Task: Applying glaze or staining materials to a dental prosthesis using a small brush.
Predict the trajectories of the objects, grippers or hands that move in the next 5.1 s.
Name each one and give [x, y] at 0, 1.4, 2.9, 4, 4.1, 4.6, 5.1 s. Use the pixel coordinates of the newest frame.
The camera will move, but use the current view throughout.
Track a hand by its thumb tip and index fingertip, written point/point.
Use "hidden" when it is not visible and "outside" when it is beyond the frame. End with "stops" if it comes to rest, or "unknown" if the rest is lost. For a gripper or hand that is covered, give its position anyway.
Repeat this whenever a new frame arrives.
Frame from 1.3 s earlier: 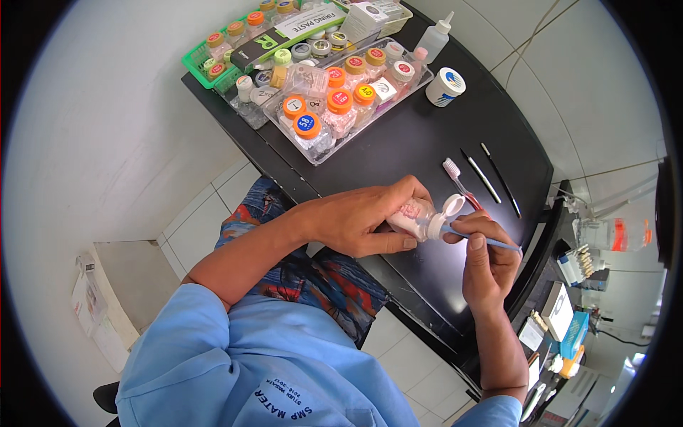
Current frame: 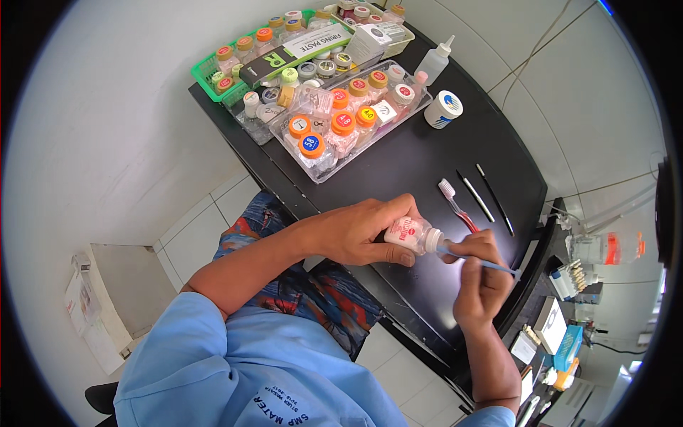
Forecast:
light blue dental spatula: [476, 260] [475, 257] [465, 267] [463, 276] [461, 277] [472, 274] [468, 272]
left hand: [408, 265]/[413, 227] [403, 278]/[415, 231] [407, 264]/[408, 216] [409, 260]/[412, 214] [407, 263]/[412, 217] [409, 266]/[412, 216] [408, 270]/[410, 219]
right hand: [470, 255]/[453, 248] [469, 252]/[460, 248] [450, 263]/[448, 255] [446, 277]/[453, 262] [437, 277]/[448, 259] [469, 273]/[472, 271] [469, 278]/[461, 266]

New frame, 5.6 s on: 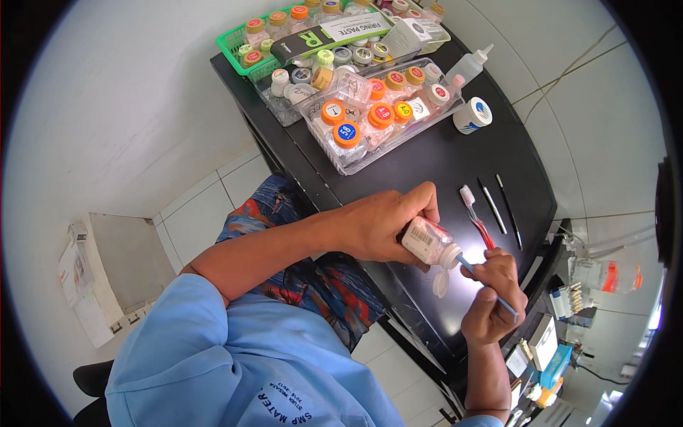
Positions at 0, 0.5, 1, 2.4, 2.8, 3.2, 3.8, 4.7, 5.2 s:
light blue dental spatula: [482, 281] [481, 280] [469, 291] [463, 289] [479, 282] [481, 291] [472, 288] [484, 278] [474, 277]
left hand: [424, 272]/[427, 219] [419, 264]/[439, 223] [414, 259]/[421, 215] [414, 263]/[422, 218] [417, 260]/[438, 231] stops
right hand: [484, 287]/[473, 272] [477, 282]/[469, 269] [453, 304]/[460, 283] [438, 299]/[452, 276] [461, 292]/[470, 273] [474, 300]/[473, 283] [451, 318]/[466, 281] [474, 295]/[473, 270] [458, 288]/[467, 265]

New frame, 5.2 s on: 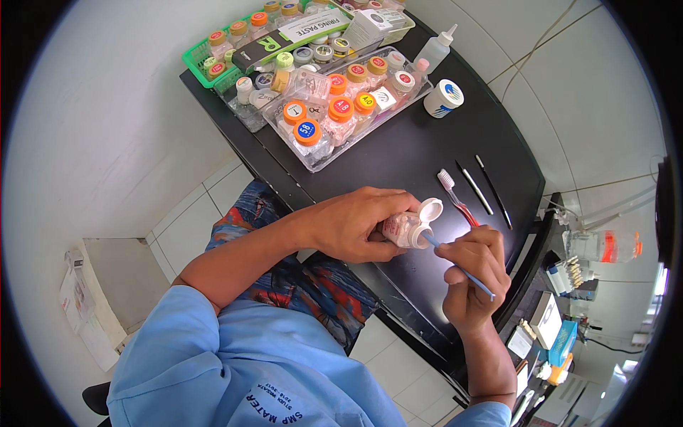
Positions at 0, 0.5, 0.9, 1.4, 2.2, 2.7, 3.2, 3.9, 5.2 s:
white-capped powder bottle: [408, 231] [411, 230] [415, 229] [416, 230] [415, 220] [399, 224] [407, 226] [398, 227] [387, 227]
light blue dental spatula: [457, 263] [468, 248] [477, 236] [476, 242] [469, 253] [452, 271] [454, 263] [447, 266] [445, 262]
left hand: [399, 251]/[414, 222] [405, 255]/[418, 217] [407, 260]/[423, 219] [404, 263]/[421, 218] [411, 252]/[425, 203] [408, 255]/[400, 200] [401, 254]/[414, 216] [395, 252]/[397, 204] [377, 244]/[412, 221]
right hand: [439, 275]/[449, 251] [472, 247]/[451, 242] [501, 232]/[475, 233] [489, 239]/[467, 232] [470, 251]/[457, 243] [431, 273]/[440, 256] [432, 258]/[439, 249] [425, 265]/[432, 251] [427, 261]/[442, 253]

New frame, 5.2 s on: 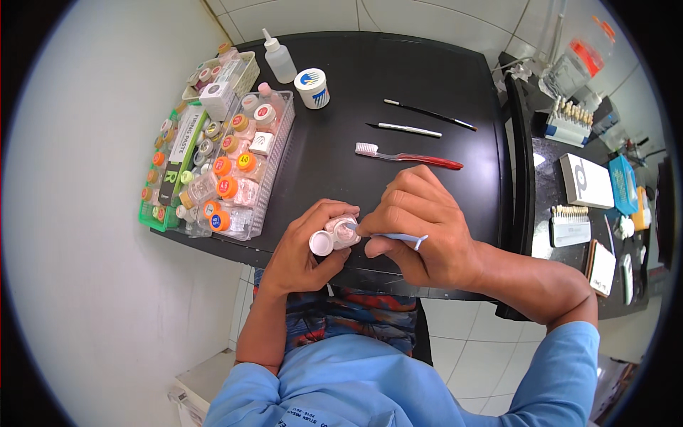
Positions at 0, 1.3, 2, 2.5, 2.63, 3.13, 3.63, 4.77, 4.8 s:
white-capped powder bottle: [340, 232] [342, 231] [343, 230] [343, 230] [342, 230] [343, 230] [343, 229] [309, 199] [309, 198]
light blue dental spatula: [386, 235] [395, 218] [393, 207] [392, 204] [394, 202] [393, 195] [409, 167] [462, 109] [459, 109]
left hand: [345, 250]/[356, 212] [362, 256]/[344, 212] [362, 255]/[341, 215] [362, 255]/[343, 216] [361, 256]/[341, 215] [361, 255]/[342, 214] [360, 253]/[339, 212] [338, 227]/[310, 181] [340, 230]/[310, 180]
right hand: [373, 244]/[369, 233] [373, 236]/[379, 225] [375, 219]/[367, 209] [387, 203]/[366, 198] [385, 206]/[365, 194] [397, 190]/[366, 183] [426, 134]/[387, 146] [479, 87]/[473, 105] [487, 85]/[476, 106]

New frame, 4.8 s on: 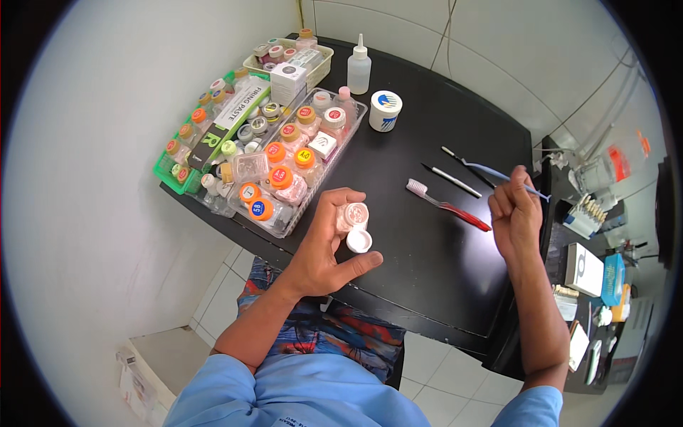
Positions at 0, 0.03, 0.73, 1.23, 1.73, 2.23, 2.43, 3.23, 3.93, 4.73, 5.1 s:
white-capped powder bottle: [351, 217] [352, 216] [341, 238] [299, 253] [106, 142] [180, 127] [186, 125] [192, 140] stops
light blue dental spatula: [506, 178] [504, 177] [480, 170] [492, 172] [503, 165] [517, 163] [512, 161] [508, 160] [501, 166] [499, 169] [498, 170]
gold-capped clear powder bottle: [189, 135] [189, 135] [189, 135] [189, 135] [189, 135] hidden hidden hidden hidden [180, 101] [178, 102]
left hand: [370, 252]/[356, 199] [372, 255]/[357, 198] [364, 251]/[359, 227] [341, 279]/[313, 221] [127, 129]/[122, 113] [203, 131]/[195, 107] [205, 128]/[200, 106] [196, 113]/[191, 106] [205, 131]/[202, 124] [173, 96]/[180, 80] [164, 91]/[177, 77]
right hand: [527, 165]/[516, 177] [534, 165]/[518, 180] [533, 158]/[507, 177] [513, 171]/[512, 182] [509, 180]/[519, 171] [527, 171]/[533, 167] [527, 170]/[531, 168] [523, 172]/[526, 169] [515, 174]/[516, 168] [510, 177]/[511, 171] [509, 177]/[511, 170]

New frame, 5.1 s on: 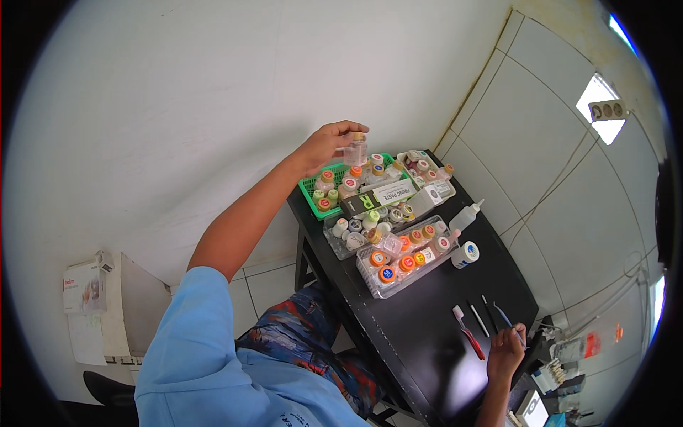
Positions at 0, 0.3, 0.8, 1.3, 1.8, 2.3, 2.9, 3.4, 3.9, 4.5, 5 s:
light blue dental spatula: [509, 325] [501, 324] [502, 325] [465, 333] [475, 329] [469, 331] [479, 357] [453, 361] [450, 362] [451, 367] [459, 364]
gold-capped clear powder bottle: [355, 149] [398, 190] [433, 329] [431, 353] [424, 352] [429, 348] [426, 317] [425, 326] [428, 331] [423, 332] [432, 332]
left hand: [354, 134]/[367, 132] [401, 159]/[420, 169] [447, 325]/[455, 308] [425, 373]/[446, 325] [418, 382]/[447, 317] [411, 381]/[446, 327] [424, 322]/[434, 300] [419, 335]/[436, 314] [421, 353]/[439, 318] [419, 347]/[435, 317] [421, 342]/[447, 320]
right hand: [514, 331]/[517, 328] [507, 332]/[508, 332] [479, 338]/[494, 330] [443, 353]/[457, 344] [455, 343]/[466, 333] [449, 345]/[460, 337] [470, 382]/[474, 356] [434, 369]/[449, 351] [436, 361]/[445, 350] [439, 365]/[443, 355] [445, 362]/[451, 351]

